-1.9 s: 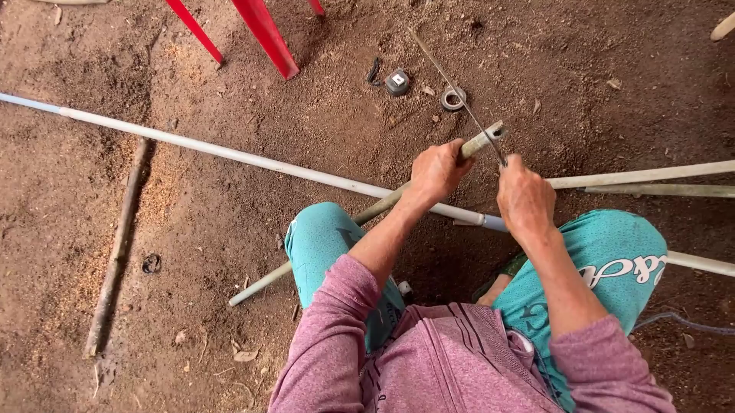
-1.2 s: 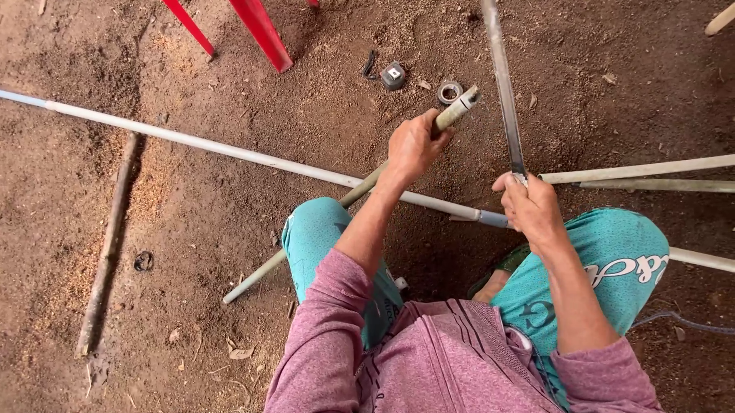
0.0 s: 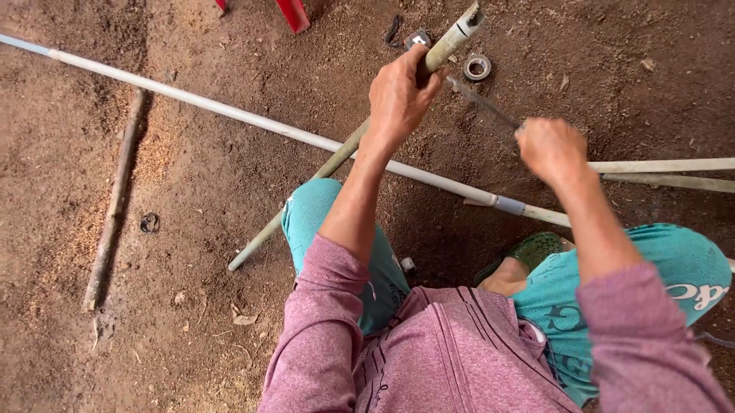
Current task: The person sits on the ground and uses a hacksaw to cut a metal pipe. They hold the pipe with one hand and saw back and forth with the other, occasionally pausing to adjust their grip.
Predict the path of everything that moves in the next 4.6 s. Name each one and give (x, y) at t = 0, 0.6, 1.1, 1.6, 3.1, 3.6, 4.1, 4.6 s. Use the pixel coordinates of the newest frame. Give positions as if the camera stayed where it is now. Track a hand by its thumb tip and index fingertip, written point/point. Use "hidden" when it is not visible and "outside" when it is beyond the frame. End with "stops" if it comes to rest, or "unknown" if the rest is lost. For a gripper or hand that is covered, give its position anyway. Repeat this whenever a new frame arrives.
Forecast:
greenish-gray pipe with notched end: (350, 145) (351, 160) (352, 161) (352, 159) (371, 168) (378, 173) (378, 171) (371, 166)
hacksaw blade: (488, 107) (498, 145) (484, 145) (500, 117) (474, 60) (475, 50) (476, 53) (474, 61)
left hand: (440, 68)/(430, 68) (455, 87)/(439, 87) (455, 91)/(440, 89) (452, 94)/(438, 92) (455, 118)/(449, 112) (466, 134)/(457, 126) (460, 123)/(454, 121) (448, 114)/(442, 113)
right hand: (522, 130)/(534, 147) (535, 145)/(554, 157) (518, 144)/(534, 155) (550, 127)/(557, 148) (518, 127)/(520, 130) (518, 119)/(519, 125) (518, 117)/(517, 122) (524, 131)/(523, 136)

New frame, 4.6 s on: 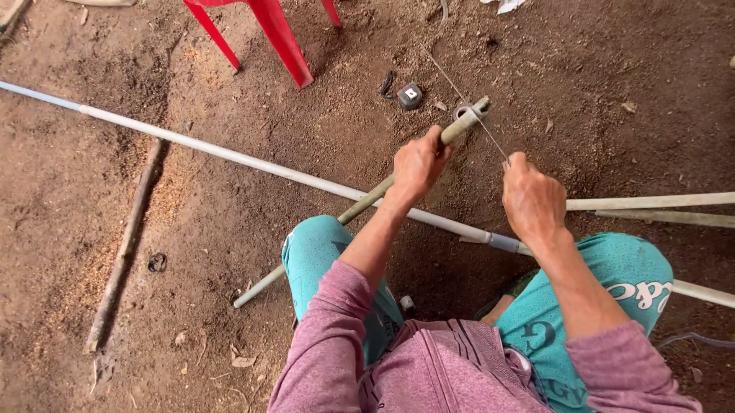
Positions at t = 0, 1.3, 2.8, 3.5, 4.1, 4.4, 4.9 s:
hacksaw blade: (466, 104) (461, 107) (456, 110) (453, 108) (450, 105) (453, 110) (448, 102)
left hand: (445, 149)/(440, 148) (446, 140)/(436, 148) (434, 136)/(431, 140) (435, 139)/(427, 143) (443, 139)/(433, 146) (430, 128)/(429, 129) (439, 136)/(432, 141)

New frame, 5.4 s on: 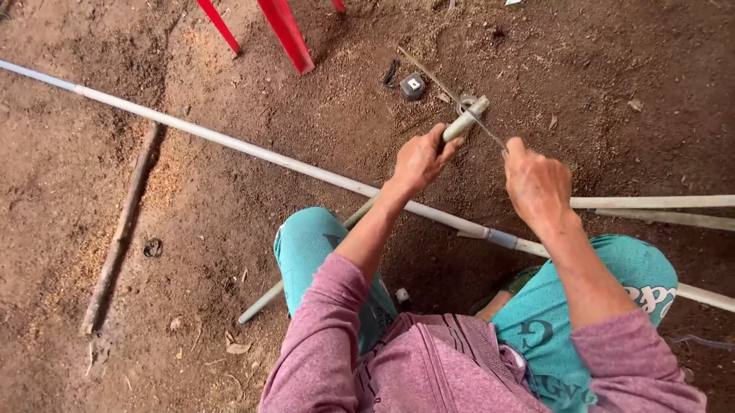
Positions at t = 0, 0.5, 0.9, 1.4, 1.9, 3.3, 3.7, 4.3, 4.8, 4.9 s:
left hand: (456, 143)/(451, 148) (471, 156)/(463, 161) (463, 154)/(455, 157) (458, 160)/(457, 157) (456, 154)/(453, 153) (454, 158)/(455, 156) (454, 156)/(453, 153) (454, 152)/(451, 154) (450, 151)/(448, 152) (459, 157)/(457, 157)

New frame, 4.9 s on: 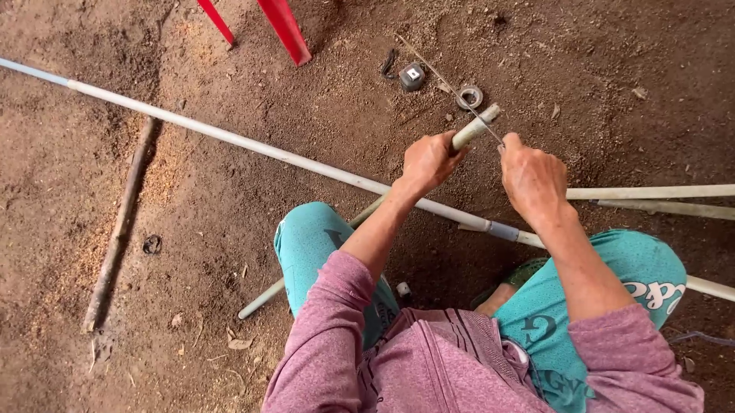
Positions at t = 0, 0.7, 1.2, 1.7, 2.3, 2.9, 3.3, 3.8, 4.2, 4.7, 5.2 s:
hacksaw blade: (452, 89) (455, 93) (472, 101) (466, 103) (455, 91) (455, 86) (456, 88) (456, 87) (454, 87) (458, 101) (456, 83)
left hand: (456, 151)/(455, 151) (460, 155)/(455, 156) (450, 140)/(445, 142) (448, 139)/(443, 140) (453, 148)/(451, 149) (456, 149)/(456, 149) (454, 147)/(454, 147) (455, 149)/(454, 150) (458, 151)/(457, 152) (451, 147)/(450, 145) (462, 152)/(460, 150)
right hand: (512, 146)/(511, 155) (509, 144)/(509, 151) (525, 162)/(523, 164) (523, 168)/(522, 166) (512, 151)/(511, 158) (511, 147)/(510, 155) (513, 151)/(511, 158) (513, 154)/(511, 159) (511, 148)/(508, 153) (519, 157)/(516, 162) (513, 150)/(511, 154)

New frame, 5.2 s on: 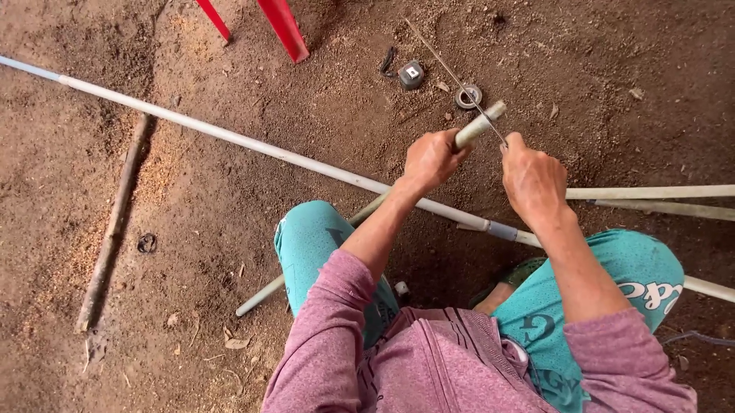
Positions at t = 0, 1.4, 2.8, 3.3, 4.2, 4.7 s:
hacksaw blade: (457, 83) (456, 101) (464, 94) (462, 96) (457, 91) (458, 90)
left hand: (463, 152)/(461, 150) (449, 146)/(450, 144) (450, 131)/(439, 130) (455, 140)/(446, 141) (448, 143)/(449, 145) (453, 144)/(451, 150)

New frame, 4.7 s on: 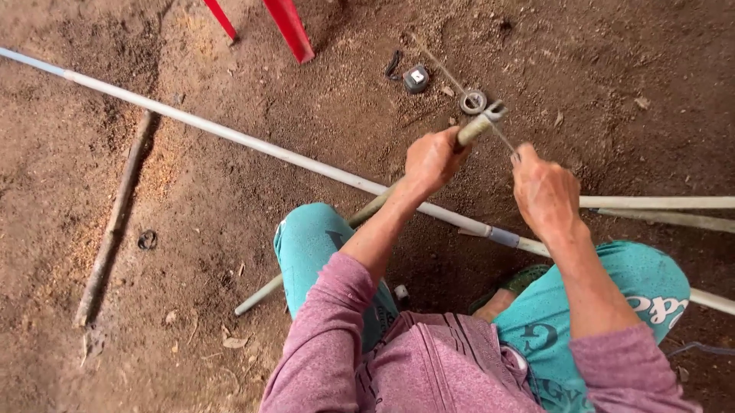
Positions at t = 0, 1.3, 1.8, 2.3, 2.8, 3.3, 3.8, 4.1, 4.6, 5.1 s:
left hand: (458, 145)/(456, 151) (460, 144)/(458, 151) (461, 145)/(457, 150) (443, 134)/(441, 139) (458, 142)/(456, 145) (445, 136)/(444, 137) (456, 142)/(456, 146) (455, 143)/(456, 147) (446, 140)/(447, 143) (456, 144)/(458, 147)

